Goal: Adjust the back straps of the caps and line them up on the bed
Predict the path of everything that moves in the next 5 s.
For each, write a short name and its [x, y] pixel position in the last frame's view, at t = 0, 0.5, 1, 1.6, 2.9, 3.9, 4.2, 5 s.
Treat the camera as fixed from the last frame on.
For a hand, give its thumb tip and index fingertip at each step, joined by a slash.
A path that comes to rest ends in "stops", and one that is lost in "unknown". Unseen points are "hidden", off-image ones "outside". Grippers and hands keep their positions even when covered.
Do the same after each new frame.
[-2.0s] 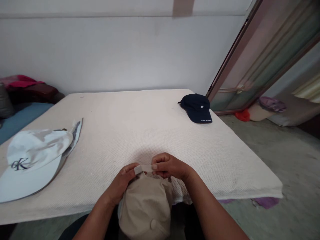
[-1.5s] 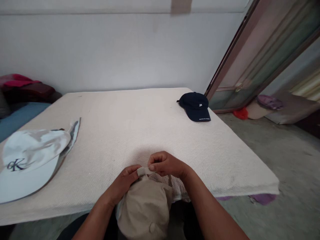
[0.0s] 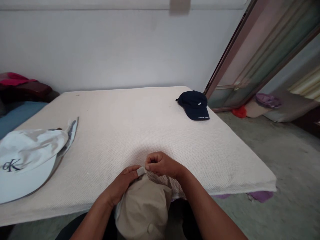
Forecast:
right hand: [146, 168]/[149, 169] [146, 167]/[148, 168] [144, 168]/[147, 168] [145, 169]/[144, 167] [147, 165]/[143, 165] [146, 171]/[141, 165] [145, 171]/[141, 167] [150, 171]/[151, 171]

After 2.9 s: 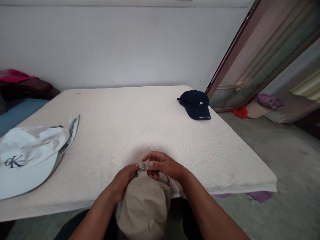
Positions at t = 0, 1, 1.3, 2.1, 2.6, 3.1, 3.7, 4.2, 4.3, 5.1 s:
beige baseball cap: [144, 207] [144, 208] [144, 208] [145, 208] [147, 209] [148, 210] [147, 209] [148, 211] stops
left hand: [142, 165]/[149, 170] [148, 173]/[152, 174] [147, 175]/[149, 172] [145, 174]/[147, 173] [145, 174]/[147, 173] [146, 176]/[148, 171] [143, 177]/[147, 172] [145, 179]/[145, 172] [145, 179]/[146, 172] [149, 181]/[150, 176]
right hand: [149, 164]/[145, 163] [148, 169]/[143, 164] [147, 169]/[142, 165] [152, 169]/[152, 170] [150, 170]/[151, 170] [146, 171]/[149, 171] [150, 168]/[150, 170] [151, 172]/[149, 169] [150, 173]/[148, 169] [148, 174]/[147, 171]

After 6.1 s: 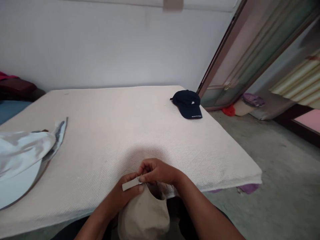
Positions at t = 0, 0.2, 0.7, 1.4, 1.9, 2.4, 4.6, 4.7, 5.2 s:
beige baseball cap: [143, 215] [143, 208] [145, 206] [153, 196] [135, 174] [114, 157] [165, 109] stops
left hand: [143, 186]/[147, 179] [142, 178]/[146, 175] [144, 173]/[150, 174] [139, 176]/[148, 163] [107, 149]/[114, 142] [87, 144]/[89, 132] outside outside outside
right hand: [141, 181]/[140, 176] [140, 181]/[140, 176] [144, 174]/[142, 171] [159, 145]/[157, 144] [159, 144]/[152, 148] [153, 161]/[144, 155] [153, 142]/[153, 140] stops

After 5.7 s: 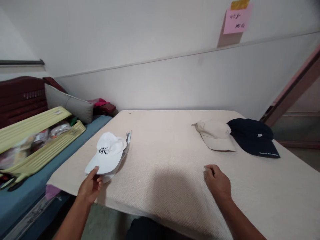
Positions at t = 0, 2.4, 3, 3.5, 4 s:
white CK baseball cap: [106, 153] [105, 160] [122, 145] [187, 158] [196, 171]
left hand: [101, 168]/[99, 170] [91, 172]/[86, 174] [109, 156]/[109, 150] [176, 169]/[177, 158] [184, 175]/[185, 163]
right hand: [208, 170]/[206, 169] [209, 170]/[206, 168] [209, 169]/[206, 168] [215, 166]/[211, 167] [257, 161]/[229, 152]

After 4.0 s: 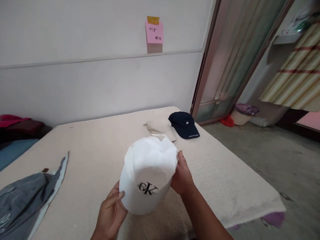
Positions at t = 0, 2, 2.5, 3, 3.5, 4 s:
white CK baseball cap: [149, 173] [132, 234] [134, 233] [144, 230] [147, 229] [148, 229]
left hand: [125, 192]/[127, 175] [112, 224]/[121, 201] [125, 197]/[129, 191] [131, 185]/[137, 180] [137, 185]/[141, 180] [135, 187]/[140, 187]
right hand: [178, 151]/[162, 149] [154, 211]/[150, 219] [156, 184]/[153, 184] [156, 169]/[155, 175] [158, 171]/[162, 176] [153, 176]/[158, 179]

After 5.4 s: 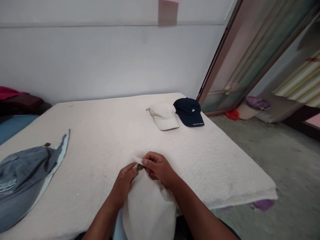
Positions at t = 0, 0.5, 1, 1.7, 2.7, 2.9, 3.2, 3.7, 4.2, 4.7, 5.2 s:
white CK baseball cap: [149, 206] [148, 207] [148, 209] [148, 210] [147, 210] [145, 210] [146, 211] [146, 212] stops
left hand: [140, 167]/[143, 170] [139, 168]/[142, 171] [139, 170]/[142, 167] [139, 170]/[141, 170] [137, 166]/[140, 170] [134, 168]/[136, 173] stops
right hand: [143, 160]/[147, 165] [142, 162]/[144, 164] [142, 161]/[144, 166] [148, 157]/[147, 156] [148, 163]/[146, 159] [149, 162]/[150, 161] [148, 165]/[147, 163] [148, 165]/[151, 168] [149, 165]/[153, 169] [148, 167]/[152, 170] [148, 168]/[153, 170]

